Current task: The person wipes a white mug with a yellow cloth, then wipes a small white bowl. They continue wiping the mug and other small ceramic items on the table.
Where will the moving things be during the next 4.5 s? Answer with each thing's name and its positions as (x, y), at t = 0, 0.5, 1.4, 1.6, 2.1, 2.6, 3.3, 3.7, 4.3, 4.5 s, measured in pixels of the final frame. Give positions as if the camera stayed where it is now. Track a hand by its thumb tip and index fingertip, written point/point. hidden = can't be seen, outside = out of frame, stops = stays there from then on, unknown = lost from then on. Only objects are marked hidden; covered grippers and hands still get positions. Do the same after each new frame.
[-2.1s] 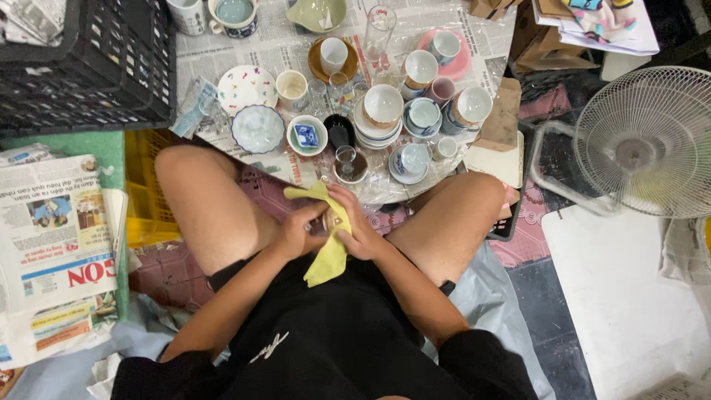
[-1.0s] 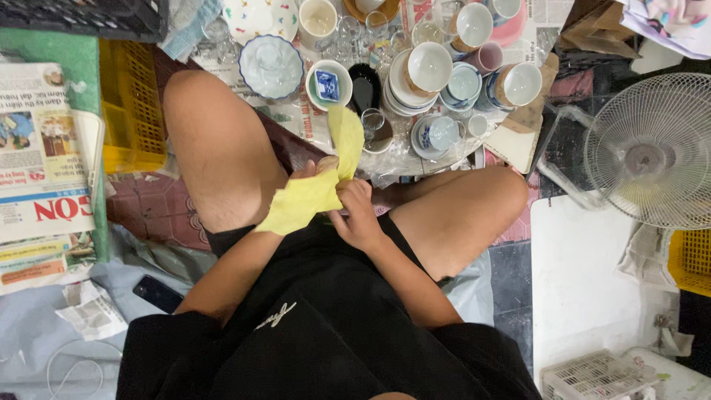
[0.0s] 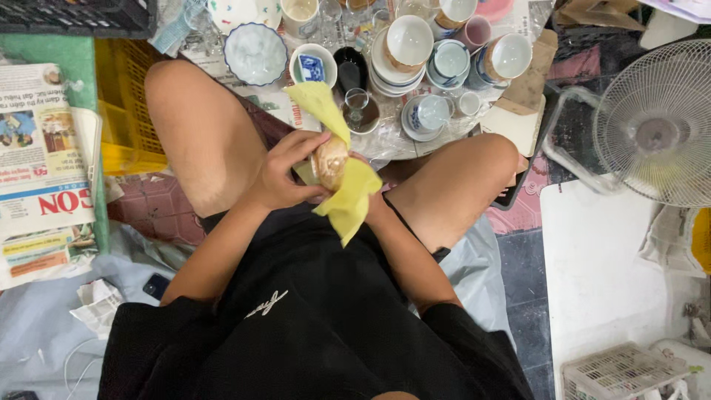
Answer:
yellow cloth: (347, 178) (307, 182) (333, 173) (318, 182) (326, 179) (318, 182) (326, 175) stops
small white cup with tan patterned outside: (330, 160) (318, 151) (324, 150) (319, 154) (325, 154) (326, 153) (326, 154) (329, 149) stops
left hand: (330, 194)/(324, 133) (321, 163)/(329, 146) (301, 155)/(327, 135) (300, 149)/(330, 150) (324, 172)/(329, 139) (304, 148)/(335, 152) (331, 176)/(332, 137) (320, 165)/(337, 148) (328, 170)/(335, 140) (331, 178)/(332, 130)
right hand: (324, 194)/(330, 166) (326, 188)/(329, 180) (336, 176)/(335, 172) (334, 183)/(333, 176) (331, 184)/(337, 178) (335, 182)/(337, 178) (333, 181)/(339, 176) (331, 182)/(336, 174) (335, 180)/(338, 174) (337, 179)/(338, 172)

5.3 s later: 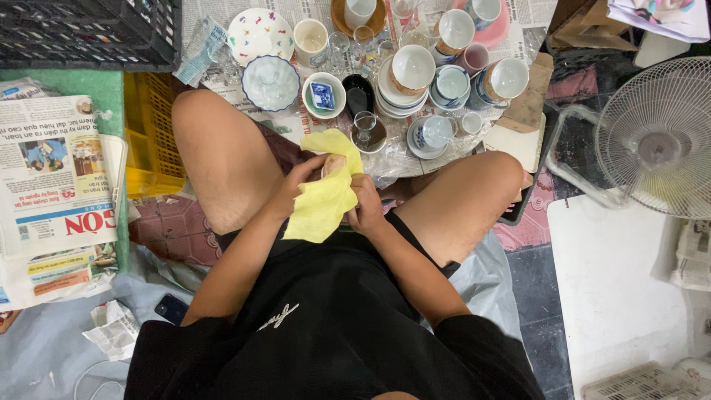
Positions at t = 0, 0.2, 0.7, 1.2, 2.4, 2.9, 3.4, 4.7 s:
yellow cloth: (327, 192) (331, 191) (322, 196) (333, 192) (343, 139) (343, 146) (333, 153) (329, 148)
small white cup with tan patterned outside: (333, 167) (336, 163) (331, 166) (334, 165) outside outside hidden hidden
white saucer with colorful motifs: (261, 38) (261, 38) (261, 38) (261, 38) (261, 38) (261, 38) (261, 38) outside
left hand: (331, 187)/(338, 157) (337, 191)/(335, 146) (320, 173)/(341, 165) (338, 189)/(335, 152) (279, 2)/outside outside outside outside
right hand: (343, 195)/(343, 189) (347, 193)/(345, 187) (341, 197)/(340, 192) (341, 195)/(342, 190) (360, 142)/(355, 132) (359, 144)/(351, 140) stops

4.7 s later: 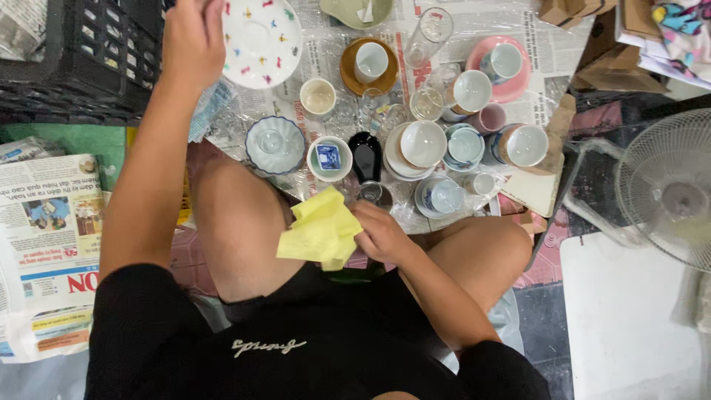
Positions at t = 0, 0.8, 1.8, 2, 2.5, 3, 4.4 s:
yellow cloth: (322, 229) (321, 201) (312, 207) (302, 225) (354, 209) (314, 230) (356, 268)
white saucer with colorful motifs: (257, 39) (327, 227) (326, 223) (323, 215) (325, 228) (328, 220) (283, 180)
left hand: (216, 6)/(215, 1) (309, 197)/(319, 186) (308, 230)/(293, 195) (293, 198)/(296, 178) (297, 210)/(308, 190) (285, 205)/(301, 188) (231, 155)/(240, 135)
right hand: (355, 230)/(346, 221) (333, 253)/(336, 215) (304, 258)/(305, 232) (310, 274)/(312, 248) (339, 227)/(345, 209) (305, 258)/(303, 235) (361, 287)/(358, 262)

